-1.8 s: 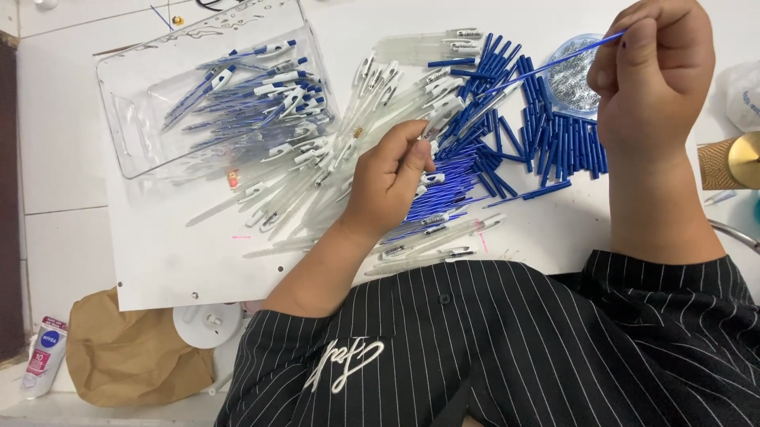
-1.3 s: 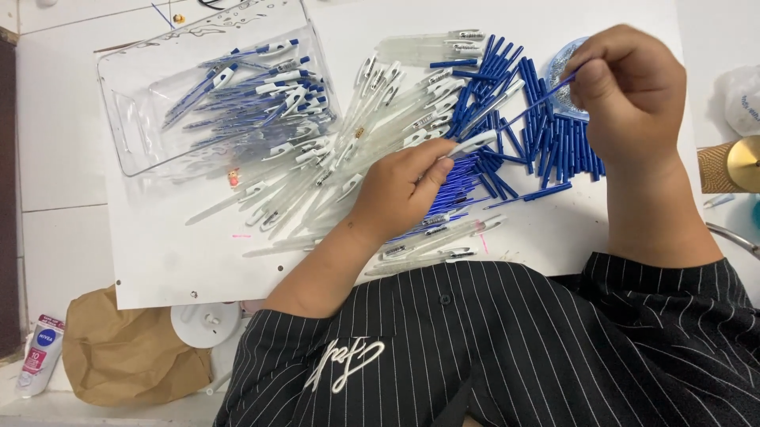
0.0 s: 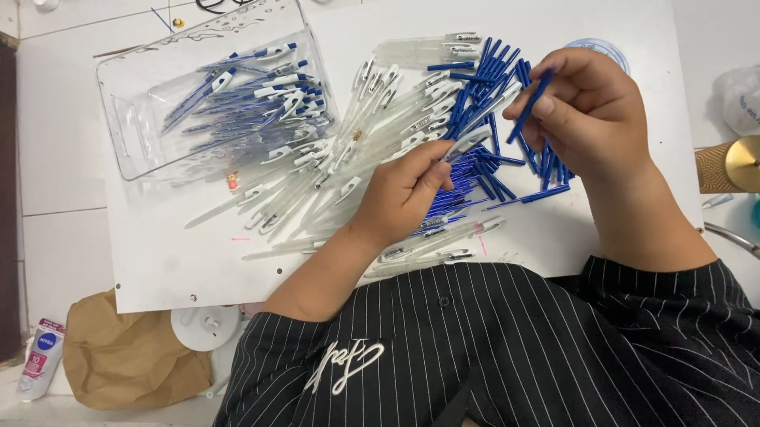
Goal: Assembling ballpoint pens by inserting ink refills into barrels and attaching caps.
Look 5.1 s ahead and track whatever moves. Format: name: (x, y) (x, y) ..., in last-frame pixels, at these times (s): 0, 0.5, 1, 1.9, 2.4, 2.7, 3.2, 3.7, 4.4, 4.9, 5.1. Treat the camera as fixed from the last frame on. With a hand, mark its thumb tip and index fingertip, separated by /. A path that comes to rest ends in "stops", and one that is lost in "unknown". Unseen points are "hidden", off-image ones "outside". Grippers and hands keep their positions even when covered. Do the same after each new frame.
clear pen barrel with white clip: (455, 148) (455, 150) (453, 142) (437, 134) (435, 134) (267, 64) (198, 89) stops
blue plastic pen cap tube: (530, 106) (528, 98) (510, 107) (486, 107) (483, 107) (307, 39) (233, 91) stops
left hand: (446, 168)/(459, 147) (447, 169)/(461, 150) (442, 163)/(451, 134) (429, 150)/(436, 125) (430, 147)/(434, 123) (264, 85)/(266, 56) (416, 164)/(406, 145) (412, 133)/(398, 133) (417, 132)/(410, 120) (412, 130)/(409, 120) (405, 129)/(412, 123)
right hand: (544, 101)/(541, 70) (543, 95)/(548, 72) (521, 104)/(510, 96) (498, 108)/(494, 100) (487, 105)/(486, 104) (547, 43)/(554, 16) (595, 51)/(599, 41) (576, 65)/(587, 51) (581, 42)/(603, 47) (600, 78)/(607, 61) (606, 73)/(608, 62)

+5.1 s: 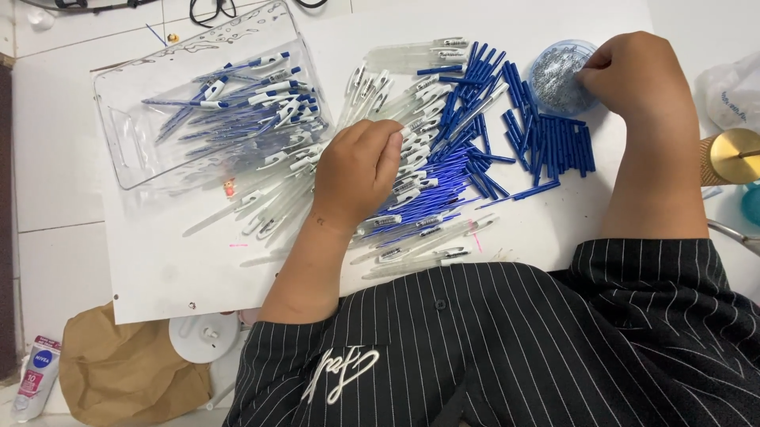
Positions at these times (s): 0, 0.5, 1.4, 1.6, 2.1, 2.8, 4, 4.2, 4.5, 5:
left hand: (394, 137)/(400, 132) (398, 138)/(401, 137) (404, 140)/(401, 136) (404, 141)/(401, 137) (405, 141)/(401, 139) (404, 141)/(401, 141) (404, 142)/(402, 141) (397, 137)/(397, 138) (406, 143)/(410, 140) (411, 147)/(420, 150)
right hand: (590, 77)/(592, 65) (587, 82)/(584, 70) (579, 71)/(580, 55) (581, 73)/(580, 61) (580, 75)/(575, 60) (585, 61)/(585, 53) (588, 72)/(588, 64) (595, 67)/(596, 59) (500, 104)/(494, 98) (440, 146)/(436, 133)

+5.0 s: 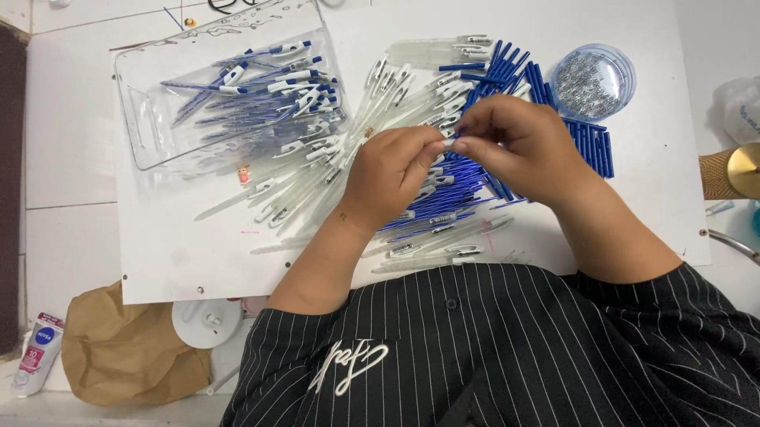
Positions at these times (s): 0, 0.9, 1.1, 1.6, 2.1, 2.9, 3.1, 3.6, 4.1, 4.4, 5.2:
clear pen barrel with white clip: (439, 144) (433, 122) (430, 121) (439, 132) (409, 115) (439, 134) (436, 136) (444, 139) (448, 144) (444, 140) (331, 72)
thin blue ink refill: hidden hidden (492, 122) (524, 91) hidden hidden hidden hidden hidden hidden hidden
blue plastic pen cap tube: hidden hidden hidden hidden hidden hidden (511, 108) (509, 98) (481, 125) (488, 119) (371, 55)
left hand: (437, 141)/(445, 145) (425, 136)/(438, 116) (425, 132)/(435, 107) (430, 145)/(446, 114) (414, 127)/(411, 98) (437, 144)/(435, 133) (432, 149)/(442, 123) (439, 154)/(450, 123) (441, 154)/(453, 130) (439, 155)/(447, 120) (308, 107)/(316, 71)
right hand: (463, 143)/(461, 130) (509, 145)/(497, 139) (534, 94)/(528, 88) (586, 60)/(588, 54) (544, 112)/(549, 99) (527, 107)/(529, 109) (521, 96)/(517, 86) (527, 98)/(539, 74) (487, 119)/(479, 120) (497, 104)/(486, 107) (575, 56)/(567, 38)

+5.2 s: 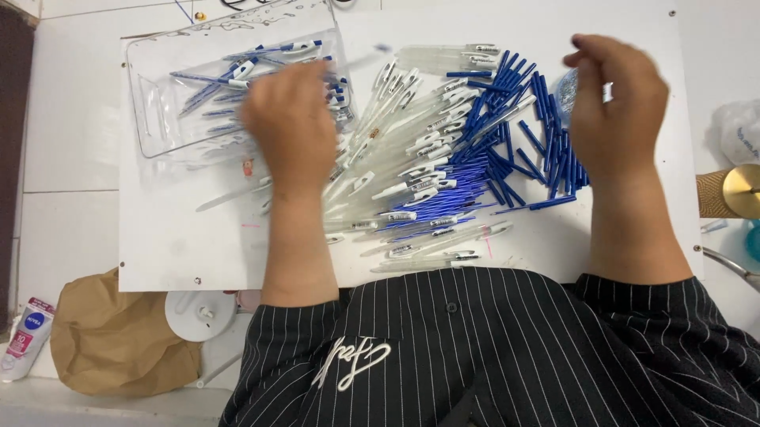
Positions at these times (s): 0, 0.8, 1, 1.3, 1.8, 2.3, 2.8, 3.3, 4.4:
clear pen barrel with white clip: hidden hidden hidden hidden hidden (431, 123) (446, 131) (448, 134) (422, 114)
left hand: (317, 98)/(327, 62) (413, 143)/(418, 135) (413, 142)/(416, 137) (413, 139)/(416, 136) (412, 147)/(412, 144) (420, 140)/(428, 131) (436, 140)/(444, 126) (436, 141)/(447, 127) (411, 123)/(419, 109)
right hand: (584, 58)/(577, 40) (616, 77)/(623, 67) (614, 85)/(619, 80) (618, 87)/(617, 84) (629, 78)/(626, 65) (540, 78)/(535, 70) (476, 132)/(464, 125) (477, 134)/(464, 124) (500, 141)/(488, 130)

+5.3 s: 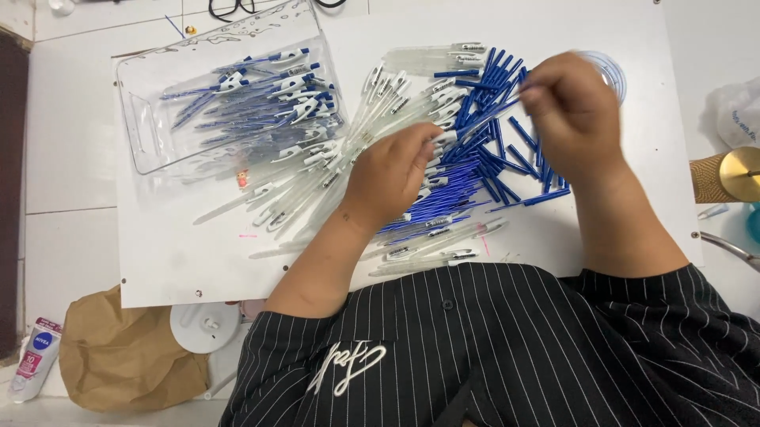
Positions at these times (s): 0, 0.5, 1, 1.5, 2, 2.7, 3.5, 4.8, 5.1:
clear pen barrel with white clip: (438, 140) (412, 130) (423, 128) (439, 131) (435, 137) (436, 139) hidden hidden hidden
blue plastic pen cap tube: (522, 133) (519, 124) (515, 91) (478, 116) (479, 121) (480, 121) hidden hidden hidden
left hand: (430, 147)/(436, 129) (415, 142)/(416, 123) (423, 140)/(423, 116) (433, 146)/(436, 123) (431, 150)/(437, 127) (429, 152)/(435, 138) (404, 139)/(402, 123) (382, 143)/(396, 114) (398, 142)/(409, 122)
right hand: (526, 92)/(525, 94) (523, 129)/(529, 110) (517, 92)/(521, 84) (497, 110)/(492, 108) (493, 106)/(488, 82) (482, 114)/(472, 116) (609, 28)/(605, 30) (605, 69)/(601, 56) (596, 83)/(598, 68)

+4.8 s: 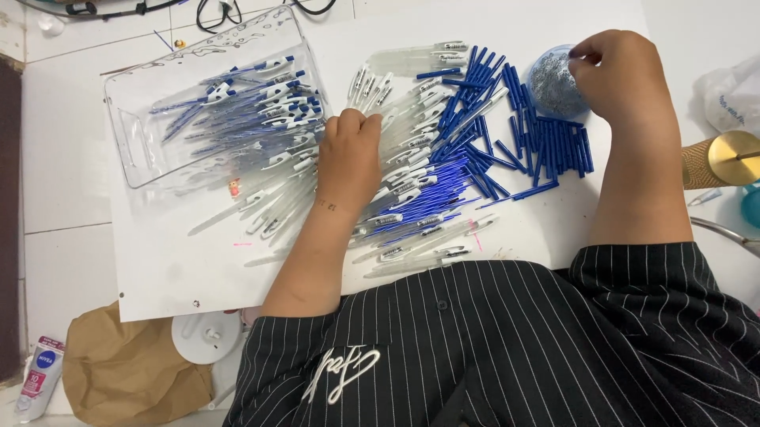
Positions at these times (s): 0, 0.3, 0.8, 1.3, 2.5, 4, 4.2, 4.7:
clear pen barrel with white clip: hidden (395, 119) (403, 121) (424, 120) (427, 139) (387, 117) (395, 122) (400, 127)
left hand: (366, 148)/(378, 119) (382, 146)/(390, 126) (390, 141)/(397, 119) (404, 138)/(422, 120) (413, 148)/(423, 133) (378, 132)/(390, 121) (384, 137)/(393, 119) (383, 134)/(398, 125)
right hand: (581, 65)/(576, 52) (573, 78)/(574, 64) (574, 57)/(576, 46) (465, 124)/(451, 111) (451, 120)/(439, 121) (464, 158)/(450, 151) (479, 139)/(477, 131) (471, 171)/(456, 157)

